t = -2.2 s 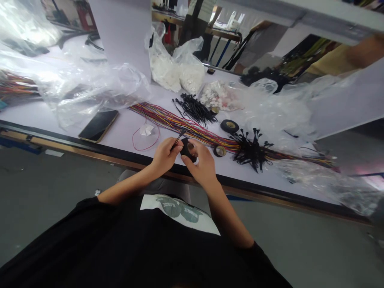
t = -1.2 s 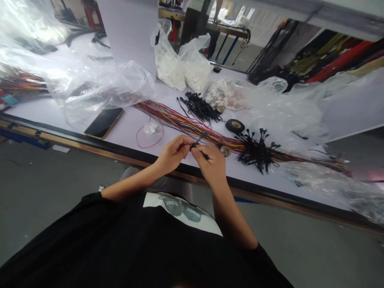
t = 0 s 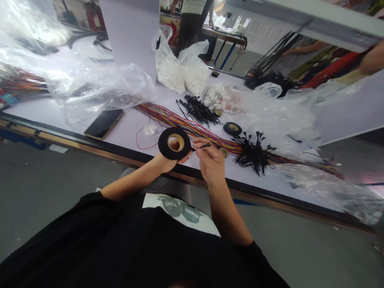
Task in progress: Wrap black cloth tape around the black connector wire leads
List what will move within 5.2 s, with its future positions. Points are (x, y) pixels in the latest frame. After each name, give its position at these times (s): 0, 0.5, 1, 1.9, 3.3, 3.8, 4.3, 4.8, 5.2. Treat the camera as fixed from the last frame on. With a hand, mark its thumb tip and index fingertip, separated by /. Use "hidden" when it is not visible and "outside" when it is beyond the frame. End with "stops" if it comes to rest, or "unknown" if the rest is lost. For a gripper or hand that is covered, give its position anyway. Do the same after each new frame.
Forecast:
black cloth tape roll: (174, 143) (189, 154) (181, 135) (187, 138) (186, 133) (179, 142) (187, 138) (182, 138) (189, 150)
black connector wire lead: (197, 148) (194, 142) (189, 148) (194, 145) (201, 145) (207, 145) (204, 146) (206, 148) (203, 150)
left hand: (195, 150)/(186, 150) (186, 145)/(186, 146) (186, 128)/(187, 142) (189, 146)/(187, 149) (194, 148)/(190, 141) (184, 161)/(187, 142) (191, 149)/(186, 148) (188, 144)/(189, 149) (195, 156)/(189, 150)
right hand: (197, 149)/(191, 146) (190, 141)/(188, 144) (193, 142)/(194, 146) (189, 144)/(191, 147) (195, 141)/(195, 145) (201, 139)/(203, 148) (196, 143)/(197, 150) (194, 143)/(198, 150) (192, 146)/(196, 153)

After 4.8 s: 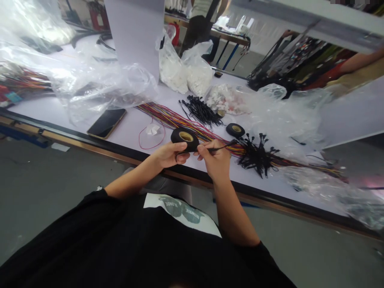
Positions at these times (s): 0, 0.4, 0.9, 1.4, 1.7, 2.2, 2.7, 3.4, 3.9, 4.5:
black cloth tape roll: (185, 139) (191, 151) (184, 138) (194, 151) (189, 138) (184, 140) (184, 166) (185, 136) (182, 152) (191, 173)
left hand: (191, 145)/(191, 149) (197, 157)/(191, 151) (190, 140)/(188, 143) (191, 178)/(191, 154) (193, 152)/(192, 144) (180, 142)/(192, 149) (182, 190)/(189, 154) (194, 150)/(185, 145) (191, 174)/(190, 147) (197, 154)/(194, 149)

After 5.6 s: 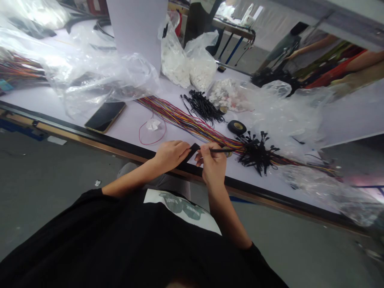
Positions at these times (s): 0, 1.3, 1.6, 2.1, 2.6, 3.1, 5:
black cloth tape roll: (190, 154) (195, 158) (194, 154) (202, 139) (200, 138) (204, 140) (205, 139)
black connector wire lead: (215, 150) (219, 145) (217, 143) (197, 137) (191, 133) (196, 139) hidden
left hand: (188, 148)/(185, 151) (196, 153)/(196, 148) (190, 144)/(189, 148) (191, 152)/(189, 153) (189, 150)/(187, 157) (187, 153)/(184, 158) (199, 120)/(202, 116)
right hand: (202, 143)/(200, 150) (197, 146)/(203, 151) (193, 144)/(194, 144) (194, 149)/(190, 146) (192, 145)/(189, 143) (193, 153)/(190, 141) (215, 118)/(216, 125)

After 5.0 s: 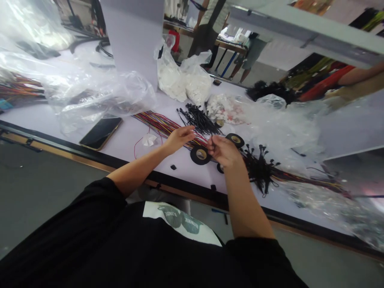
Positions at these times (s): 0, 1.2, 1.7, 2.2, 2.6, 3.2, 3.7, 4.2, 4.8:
black cloth tape roll: (201, 154) (199, 153) (191, 166) (201, 167) (201, 170) (195, 150) (189, 190) (185, 149) (190, 170)
black connector wire lead: (212, 140) (183, 150) (185, 155) (192, 155) (196, 158) (188, 171) (199, 170) (196, 162) (197, 168)
left hand: (194, 135)/(197, 130) (181, 156)/(177, 160) (187, 162)/(185, 165) (187, 162)/(184, 155) (188, 166)/(187, 165) (191, 171)/(184, 171) (192, 173)/(188, 171) (191, 162)/(181, 153) (190, 187)/(187, 168)
right hand: (209, 133)/(211, 141) (202, 163)/(197, 156) (185, 172)/(189, 164) (196, 164)/(190, 165) (191, 163)/(186, 166) (193, 165)/(185, 158) (194, 163)/(195, 166) (195, 157)/(197, 161) (194, 162)/(197, 169)

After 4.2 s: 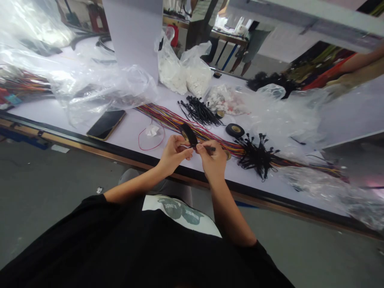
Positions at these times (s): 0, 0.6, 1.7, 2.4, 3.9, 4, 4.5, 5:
black cloth tape roll: (188, 136) (193, 154) (184, 169) (186, 136) (184, 149) (184, 148) (193, 161) (188, 139)
black connector wire lead: (199, 148) (200, 152) (204, 150) (199, 151) (203, 156) (203, 156) (211, 156) (208, 154)
left hand: (194, 147)/(184, 141) (194, 169)/(191, 152) (182, 196)/(192, 157) (193, 144)/(189, 139) (184, 140)/(190, 156) (186, 144)/(189, 154) (194, 156)/(188, 155) (192, 149)/(186, 143)
right hand: (197, 143)/(199, 147) (197, 147)/(200, 154) (194, 146)/(200, 154) (194, 148)/(195, 152) (195, 153)/(196, 157) (196, 153)/(197, 158) (201, 151)/(201, 155) (195, 149)/(196, 153)

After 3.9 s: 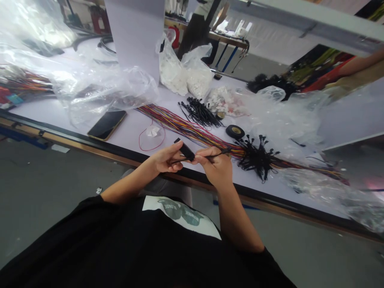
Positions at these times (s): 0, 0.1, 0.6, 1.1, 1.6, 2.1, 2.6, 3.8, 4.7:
black cloth tape roll: (185, 150) (184, 148) (194, 162) (188, 140) (191, 175) (189, 139) (184, 161) (183, 143) (189, 161)
black connector wire lead: (203, 157) (203, 157) (211, 158) (209, 155) (213, 154) (211, 153) (216, 154) (212, 151) (210, 157)
left hand: (185, 140)/(190, 157) (187, 145)/(189, 155) (195, 157)/(189, 155) (192, 150)/(187, 144) (185, 200)/(194, 162) (193, 152)/(189, 149) (190, 184)/(190, 147) (193, 157)/(192, 146) (186, 155)/(184, 156)
right hand: (195, 154)/(196, 158) (196, 154)/(198, 159) (201, 152)/(201, 156) (196, 150)/(196, 154) (200, 148)/(203, 153) (197, 150)/(200, 151) (202, 149)/(205, 156) (197, 148)/(200, 156) (191, 152)/(195, 159)

